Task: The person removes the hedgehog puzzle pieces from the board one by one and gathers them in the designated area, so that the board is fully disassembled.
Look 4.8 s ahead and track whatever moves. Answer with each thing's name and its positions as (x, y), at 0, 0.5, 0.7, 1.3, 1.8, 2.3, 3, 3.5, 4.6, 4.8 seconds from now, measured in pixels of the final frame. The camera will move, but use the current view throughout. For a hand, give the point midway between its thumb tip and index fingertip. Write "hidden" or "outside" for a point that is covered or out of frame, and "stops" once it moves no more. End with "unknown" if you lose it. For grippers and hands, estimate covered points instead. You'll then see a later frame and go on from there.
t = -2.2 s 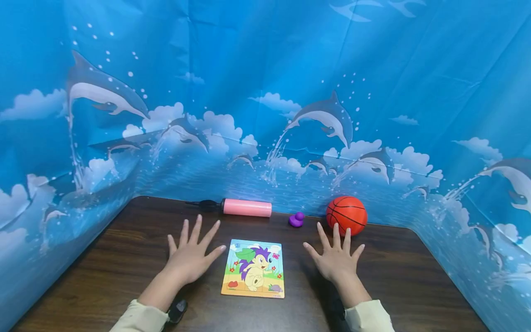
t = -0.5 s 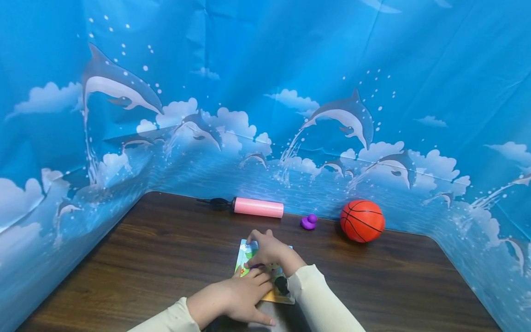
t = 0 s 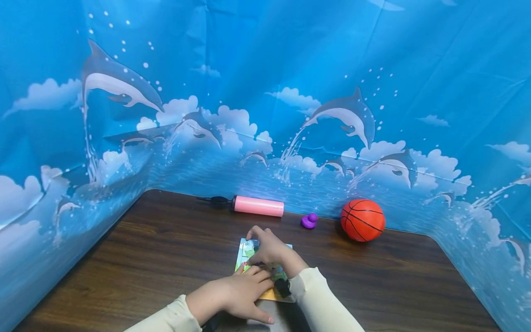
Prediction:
puzzle corner piece with sky and green leaf: (249, 248) (252, 249) (253, 249) (290, 247) (319, 255) stops
right hand: (241, 252) (249, 243) (253, 242) (288, 242) (318, 250) (319, 247) (275, 249) (252, 257) (258, 253) (260, 255)

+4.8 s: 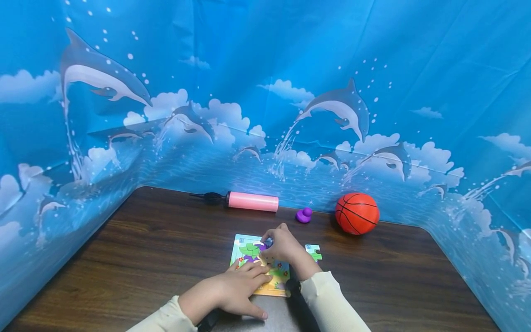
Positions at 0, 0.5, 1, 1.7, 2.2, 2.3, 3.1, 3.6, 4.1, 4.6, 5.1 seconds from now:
puzzle edge piece with purple spikes and green leaf: (260, 246) (261, 246) (261, 247) (294, 242) (337, 252) (340, 254) stops
right hand: (255, 251) (255, 252) (256, 250) (294, 238) (335, 250) (339, 251) (344, 250) (309, 246) (265, 255) stops

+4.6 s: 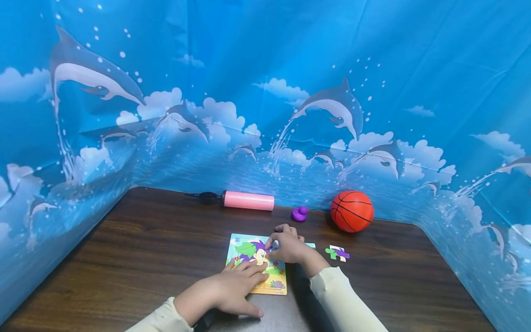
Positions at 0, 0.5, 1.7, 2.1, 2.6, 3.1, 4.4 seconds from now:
puzzle corner piece with pink butterfly: (275, 246) (274, 244) (299, 244) (339, 249) (366, 256) (364, 258) (361, 259)
right hand: (260, 255) (260, 254) (298, 240) (336, 244) (363, 252) (363, 252) (236, 256)

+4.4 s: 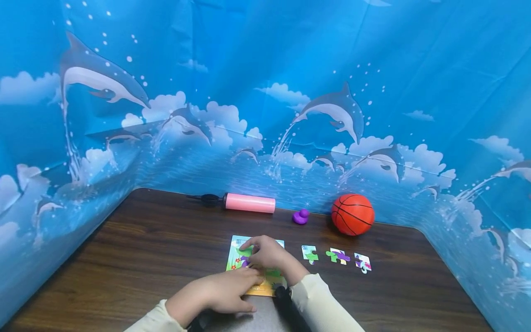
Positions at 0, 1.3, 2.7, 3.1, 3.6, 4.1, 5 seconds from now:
puzzle edge piece with red flowers and purple spikes: (238, 263) (239, 261) (295, 268) (311, 274) stops
left hand: (254, 297) (229, 262) stops
right hand: (238, 258) (235, 256) (295, 258) (310, 267) (306, 263) (253, 261) (252, 262)

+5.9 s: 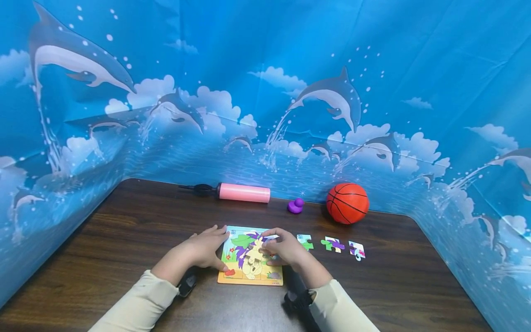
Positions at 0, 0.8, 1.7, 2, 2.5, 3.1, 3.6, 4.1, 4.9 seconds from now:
puzzle center piece with cream hedgehog body: (258, 253) (313, 261) (335, 269) stops
puzzle edge piece with red flower and grass: (271, 257) (271, 257) (271, 257) (271, 257) (271, 257) (270, 255) (273, 253) (314, 255) (362, 272)
right hand: (256, 242) (313, 255) (337, 261) (303, 255) (258, 256) (256, 257) (272, 247) (315, 252) (363, 271)

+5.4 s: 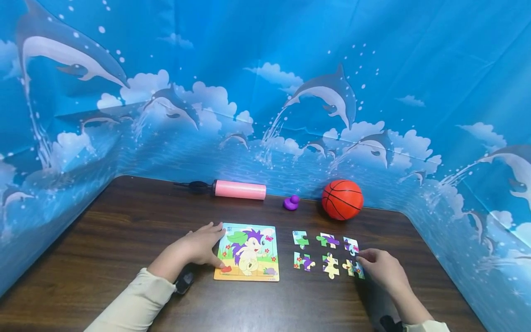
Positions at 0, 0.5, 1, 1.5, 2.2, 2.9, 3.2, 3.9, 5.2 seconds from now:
orange puzzle corner piece with red apples: (227, 269) (227, 269) (227, 269) (229, 265) (228, 268) (235, 263) (266, 265) (305, 284) hidden

